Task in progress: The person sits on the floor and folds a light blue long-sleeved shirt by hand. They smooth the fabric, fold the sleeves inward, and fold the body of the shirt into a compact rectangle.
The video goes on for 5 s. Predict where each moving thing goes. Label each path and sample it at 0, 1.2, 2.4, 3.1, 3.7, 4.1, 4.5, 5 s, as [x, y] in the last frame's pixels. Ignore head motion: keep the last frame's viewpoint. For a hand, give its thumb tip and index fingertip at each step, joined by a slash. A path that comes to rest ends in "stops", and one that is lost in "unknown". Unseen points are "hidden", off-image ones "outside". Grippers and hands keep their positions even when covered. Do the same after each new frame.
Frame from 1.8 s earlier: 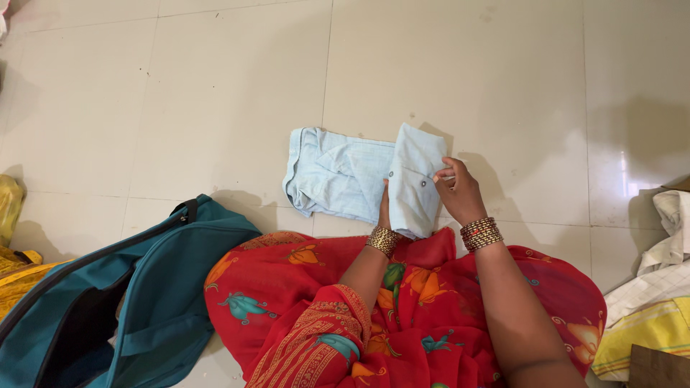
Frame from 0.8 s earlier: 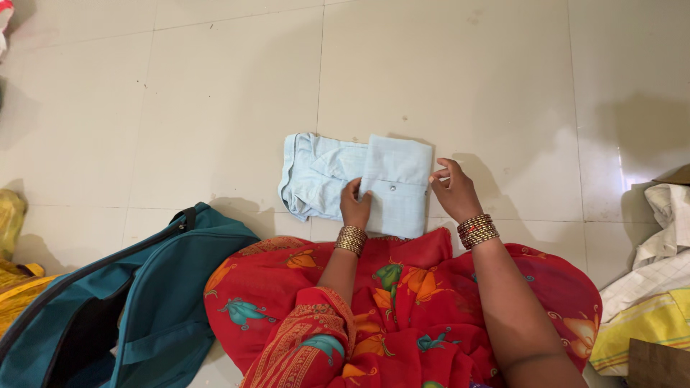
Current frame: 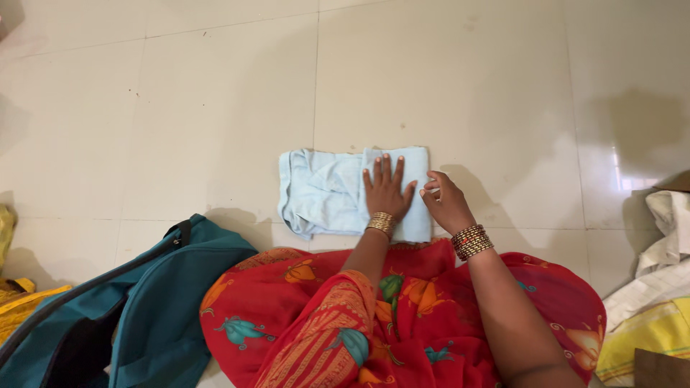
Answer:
left hand: [415, 182]/[399, 157] [391, 188]/[381, 165] [383, 204]/[371, 181] [400, 210]/[384, 179] [389, 205]/[372, 179] [405, 185]/[390, 159] [383, 213]/[369, 187] [378, 221]/[366, 194]
right hand: [424, 192]/[430, 174] [407, 200]/[420, 172] [401, 212]/[429, 171] [404, 233]/[421, 174] [407, 232]/[422, 174] [408, 233]/[422, 174] [406, 230]/[421, 175] [412, 202]/[442, 176]

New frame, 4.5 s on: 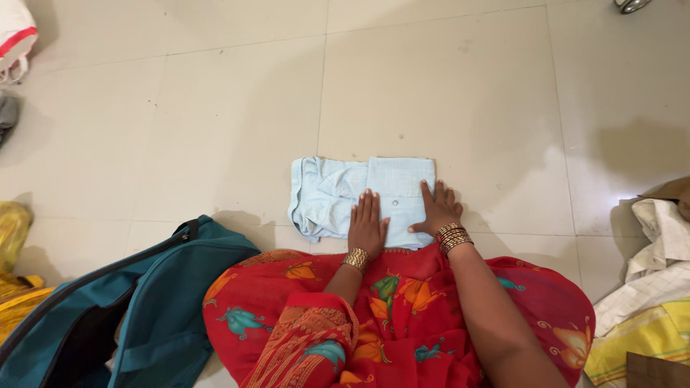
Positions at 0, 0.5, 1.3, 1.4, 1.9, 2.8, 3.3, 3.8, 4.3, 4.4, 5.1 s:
light blue shirt: [363, 202] [363, 202] [410, 205] [406, 205] [384, 202] [386, 220] [388, 219] [379, 219] [382, 215] stops
left hand: [387, 216]/[374, 192] [383, 224]/[371, 198] [415, 210]/[433, 206] [406, 207]/[430, 204] [373, 215]/[398, 216] [362, 227]/[353, 221] [353, 225]/[344, 210] [376, 229]/[363, 204] [379, 229]/[367, 202] stops
right hand: [409, 234]/[424, 181] [416, 208]/[445, 184] [436, 197]/[456, 175] [421, 199]/[441, 174] [411, 211]/[411, 186] [416, 222]/[440, 196] [421, 221]/[429, 207] [386, 229]/[387, 207] [367, 223]/[373, 196] [370, 221]/[376, 194] [403, 207]/[423, 184]

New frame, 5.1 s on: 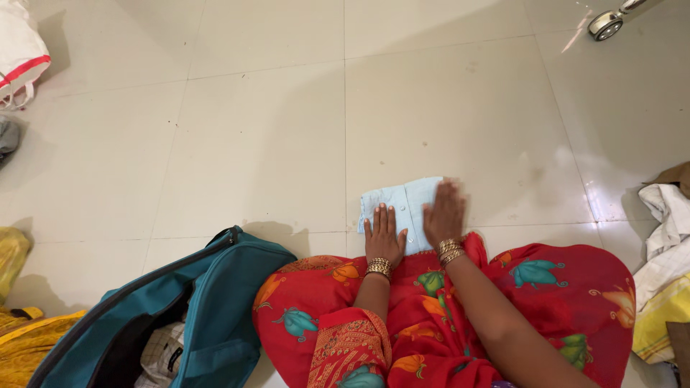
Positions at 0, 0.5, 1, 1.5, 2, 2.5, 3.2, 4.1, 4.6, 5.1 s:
light blue shirt: [408, 217] [404, 214] [404, 214] [403, 213] [402, 212] [404, 213] [401, 218] [412, 209] [424, 191] [424, 187]
left hand: [404, 229]/[389, 207] [399, 226]/[392, 204] [381, 217]/[354, 203] [423, 227]/[411, 199] [390, 205]/[375, 186] [393, 213]/[380, 193] [397, 222]/[383, 199] [313, 213]/[326, 220] [335, 210]/[344, 219] [338, 213]/[343, 223]
right hand: [422, 207]/[439, 186] [400, 225]/[401, 202] [397, 224]/[401, 200] [399, 227]/[401, 199] [399, 223]/[400, 198] [401, 221]/[402, 199] [410, 204]/[422, 181] [408, 250]/[398, 222] [421, 226]/[414, 196] [423, 216]/[416, 192]

